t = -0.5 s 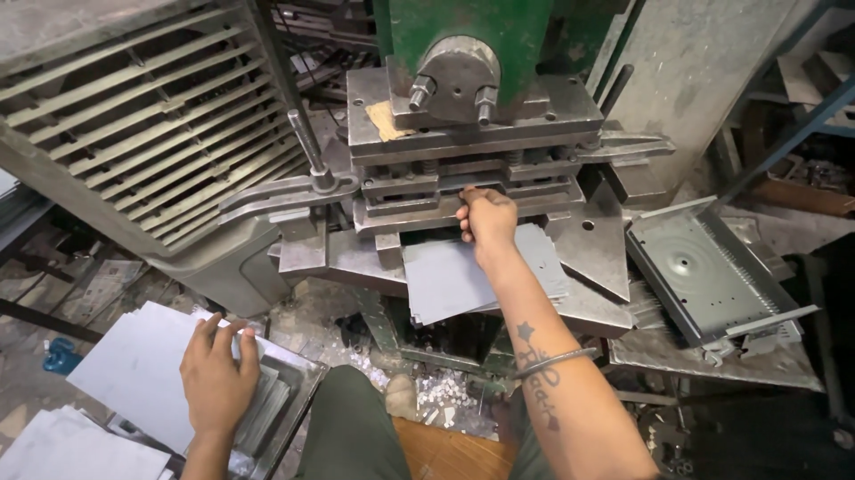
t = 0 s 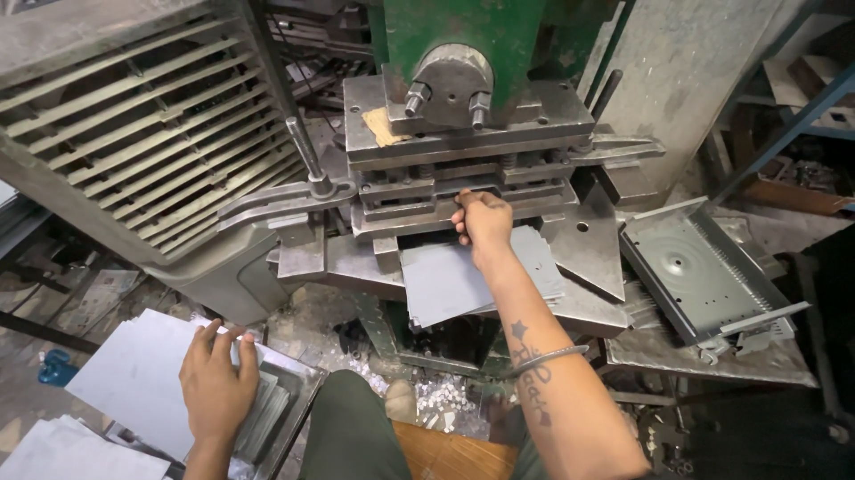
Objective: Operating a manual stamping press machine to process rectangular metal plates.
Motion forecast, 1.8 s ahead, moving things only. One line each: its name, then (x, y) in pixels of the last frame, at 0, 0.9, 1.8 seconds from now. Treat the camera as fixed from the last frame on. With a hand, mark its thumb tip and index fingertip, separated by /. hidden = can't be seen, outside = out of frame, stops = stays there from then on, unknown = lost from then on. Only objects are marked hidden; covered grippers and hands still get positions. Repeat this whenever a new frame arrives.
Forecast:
grey rectangular metal plate: (468, 187) (466, 186) (541, 265)
grey rectangular metal plate: (142, 376) (142, 376) (216, 300)
left hand: (249, 342)/(238, 334) (248, 344)/(238, 335) (255, 347)/(241, 312)
right hand: (467, 192)/(457, 199) (470, 189)/(461, 191) (526, 326)/(517, 333)

